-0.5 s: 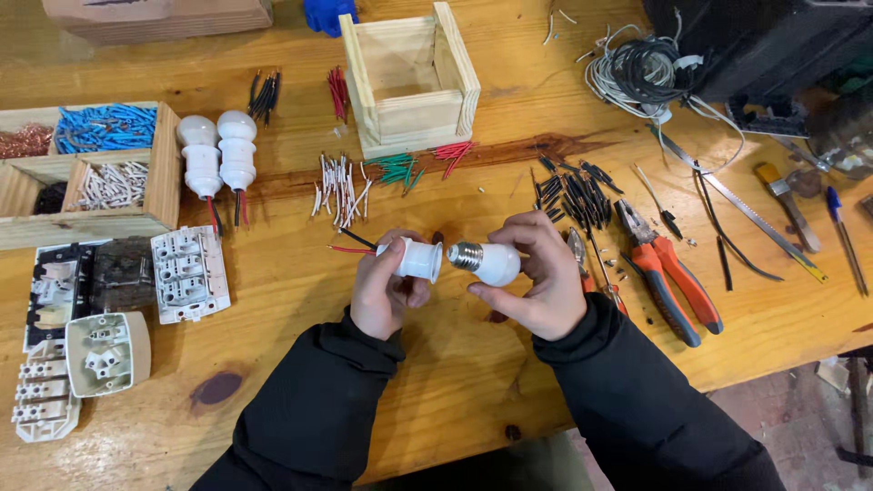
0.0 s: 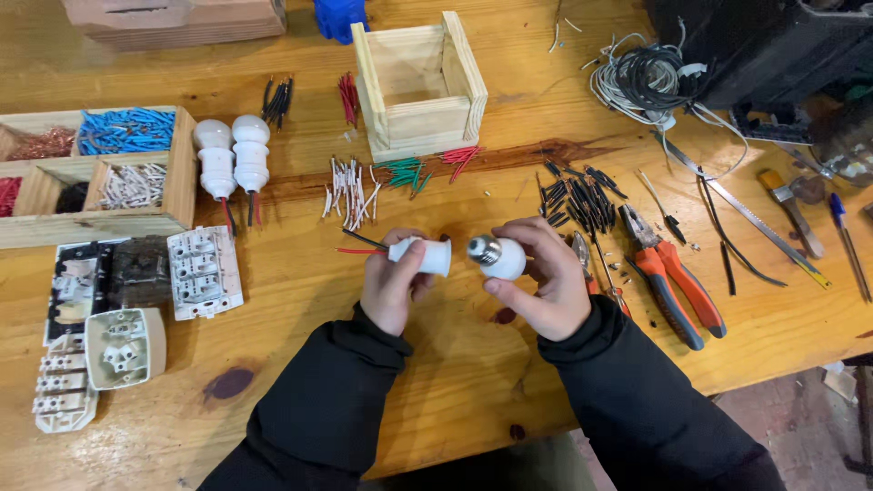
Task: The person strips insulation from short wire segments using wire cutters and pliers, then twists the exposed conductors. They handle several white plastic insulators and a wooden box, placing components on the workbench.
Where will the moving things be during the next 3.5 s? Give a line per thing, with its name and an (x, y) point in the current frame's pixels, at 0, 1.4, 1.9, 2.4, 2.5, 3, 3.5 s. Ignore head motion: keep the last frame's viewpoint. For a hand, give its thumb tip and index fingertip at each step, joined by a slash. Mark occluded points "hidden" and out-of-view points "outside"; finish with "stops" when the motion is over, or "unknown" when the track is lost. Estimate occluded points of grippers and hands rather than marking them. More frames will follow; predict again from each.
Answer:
white light bulb: (499, 256) (412, 72) (409, 77) stops
white lamp socket with red and black wires: (423, 255) (425, 254) (424, 254) (426, 252) (426, 251) (446, 266) (448, 267)
left hand: (416, 240)/(430, 245) (434, 244)/(428, 251) (431, 241)/(424, 251) (429, 243)/(431, 249) (430, 246)/(433, 241) (451, 273)/(451, 237) (443, 264)/(449, 265)
right hand: (484, 285)/(496, 238) (417, 88)/(416, 60) (414, 89)/(419, 68) (423, 99)/(431, 78) (428, 150)/(430, 142) (461, 290)/(463, 249) (471, 290)/(477, 245)

